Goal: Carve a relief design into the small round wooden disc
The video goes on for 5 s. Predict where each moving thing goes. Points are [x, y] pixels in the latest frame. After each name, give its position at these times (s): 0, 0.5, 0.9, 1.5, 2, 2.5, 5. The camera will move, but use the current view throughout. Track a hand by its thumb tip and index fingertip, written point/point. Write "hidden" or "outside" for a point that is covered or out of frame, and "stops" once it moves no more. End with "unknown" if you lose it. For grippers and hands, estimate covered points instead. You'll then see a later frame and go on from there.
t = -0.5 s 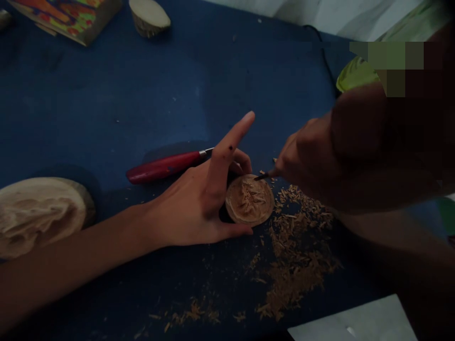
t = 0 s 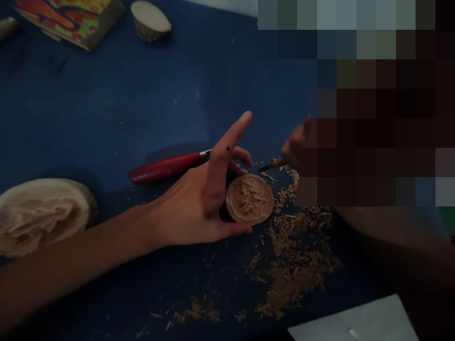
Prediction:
left hand: [253, 226]/[259, 108] [253, 232]/[257, 106] [253, 234]/[262, 109] [256, 242]/[256, 109] [249, 227]/[264, 109] [252, 230]/[261, 108] [256, 237]/[265, 113]

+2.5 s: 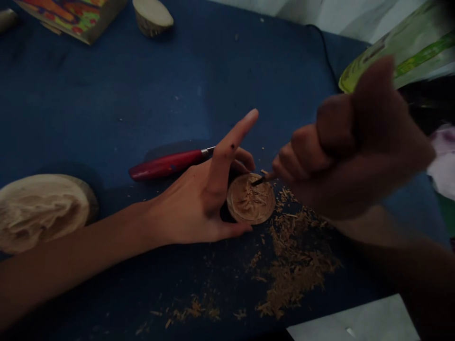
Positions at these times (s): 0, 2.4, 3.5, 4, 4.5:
narrow carving gouge: [266, 178] [265, 187] [266, 187] [264, 190] [262, 193]
left hand: [253, 229]/[266, 104] [257, 236]/[269, 110] [259, 238]/[277, 109] [253, 243]/[277, 111] [255, 245]/[278, 117]
right hand: [295, 49]/[346, 150] [288, 111]/[341, 191] unknown

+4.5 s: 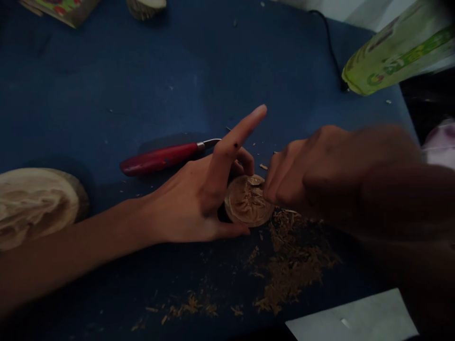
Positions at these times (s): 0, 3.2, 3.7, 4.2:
small round wooden disc: [249, 201] [252, 213] stops
narrow carving gouge: [260, 187] [282, 195] [272, 200] [262, 204]
left hand: [253, 242]/[279, 105] [243, 241]/[285, 120] [237, 233]/[290, 137] [238, 228]/[284, 138]

